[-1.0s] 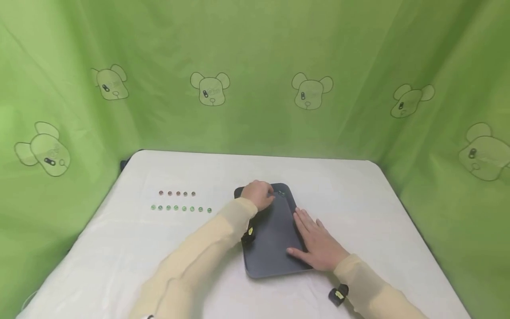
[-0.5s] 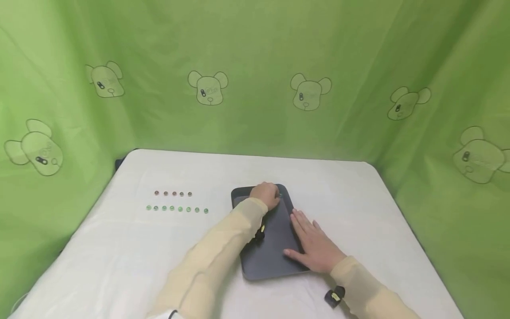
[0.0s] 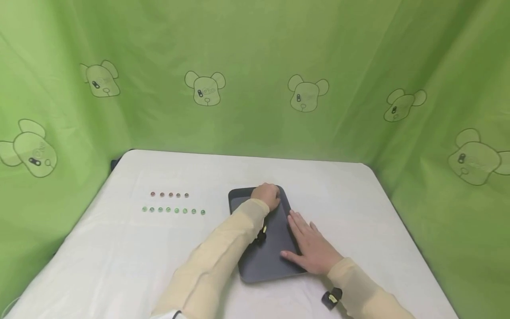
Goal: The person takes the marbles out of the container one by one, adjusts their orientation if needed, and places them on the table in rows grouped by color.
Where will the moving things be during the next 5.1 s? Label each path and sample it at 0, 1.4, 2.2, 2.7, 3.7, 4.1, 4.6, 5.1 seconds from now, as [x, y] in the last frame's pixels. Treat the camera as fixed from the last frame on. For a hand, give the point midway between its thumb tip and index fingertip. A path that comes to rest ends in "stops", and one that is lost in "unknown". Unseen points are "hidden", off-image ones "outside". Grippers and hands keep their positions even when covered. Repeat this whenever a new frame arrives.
green glass marble: hidden [263, 192] [216, 198] [210, 206] [213, 212] hidden hidden hidden
left hand: [292, 197] [276, 191] [230, 197] [224, 205] [226, 212] [226, 209] [243, 194] [268, 192]

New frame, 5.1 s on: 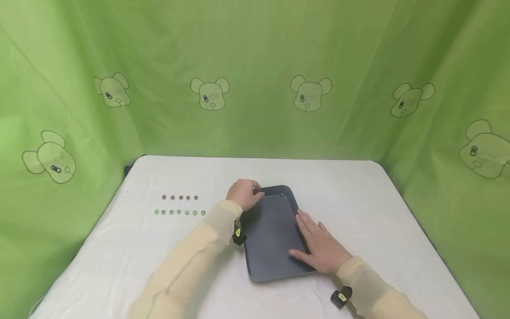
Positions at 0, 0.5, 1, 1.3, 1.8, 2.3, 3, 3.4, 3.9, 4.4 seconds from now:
green glass marble: [282, 194] [282, 194] [282, 194] hidden hidden hidden [248, 179] [226, 190] [230, 210] [229, 213]
left hand: [274, 192] [286, 192] [293, 196] [295, 197] [299, 197] [298, 189] [262, 178] [240, 189] [244, 209] [243, 212]

